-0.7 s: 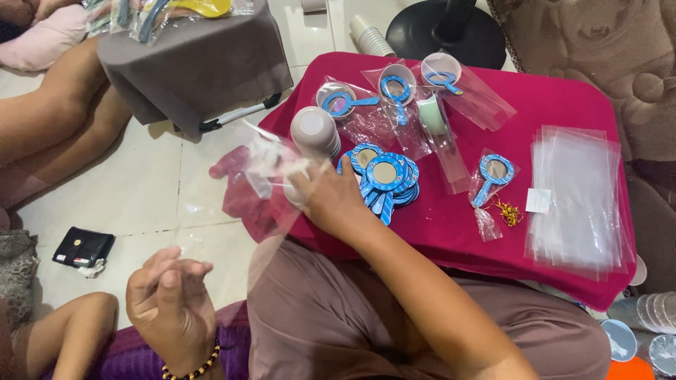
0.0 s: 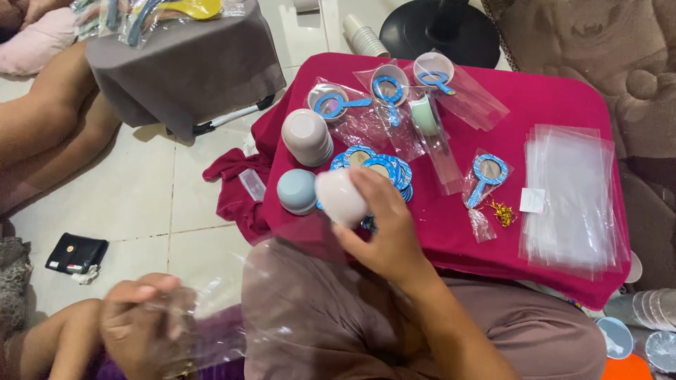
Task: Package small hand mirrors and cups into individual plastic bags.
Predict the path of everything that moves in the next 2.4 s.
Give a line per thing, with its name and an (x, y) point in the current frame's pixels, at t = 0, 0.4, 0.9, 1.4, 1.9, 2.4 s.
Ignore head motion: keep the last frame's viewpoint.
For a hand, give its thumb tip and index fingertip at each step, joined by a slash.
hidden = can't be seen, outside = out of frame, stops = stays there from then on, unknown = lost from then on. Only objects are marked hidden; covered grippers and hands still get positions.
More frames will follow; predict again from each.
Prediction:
pale pink plastic cup: (340, 196) (479, 251) (462, 304) (424, 346) (417, 327) (434, 337)
clear plastic bag: (232, 304) (317, 342) (428, 345) (395, 355) (391, 345) (388, 341)
left hand: (150, 300)/(150, 298) (250, 292)/(255, 305) (389, 330)/(422, 315) (372, 311)/(407, 299) (372, 310)/(400, 294) (377, 290)/(387, 283)
right hand: (338, 225)/(351, 173) (495, 275)/(498, 227) (485, 347)/(467, 275) outside/(423, 315) (419, 365)/(417, 300) outside/(432, 309)

